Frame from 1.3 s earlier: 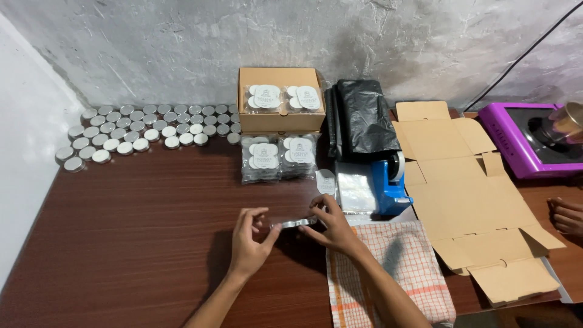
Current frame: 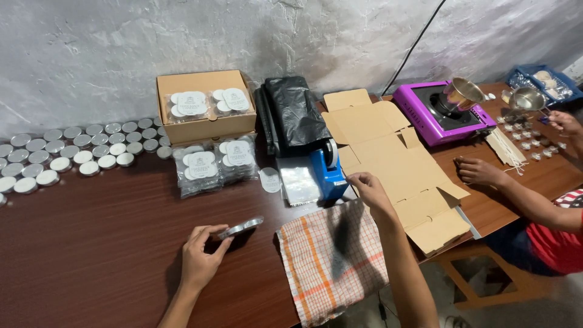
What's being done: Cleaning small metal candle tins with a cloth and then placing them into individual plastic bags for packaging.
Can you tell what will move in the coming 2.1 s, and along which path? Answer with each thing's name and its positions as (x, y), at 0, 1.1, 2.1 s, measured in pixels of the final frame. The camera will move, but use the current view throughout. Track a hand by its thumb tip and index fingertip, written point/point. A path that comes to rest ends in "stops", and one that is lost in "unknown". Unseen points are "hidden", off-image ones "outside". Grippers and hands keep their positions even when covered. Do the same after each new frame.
clear plastic bag of candle tins: (239, 228) (246, 237) (240, 236)
left hand: (230, 240)/(226, 228) (245, 247)/(241, 251) (234, 250)/(234, 242)
right hand: (348, 175)/(346, 181) (246, 230)/(249, 233) (243, 230)/(240, 228)

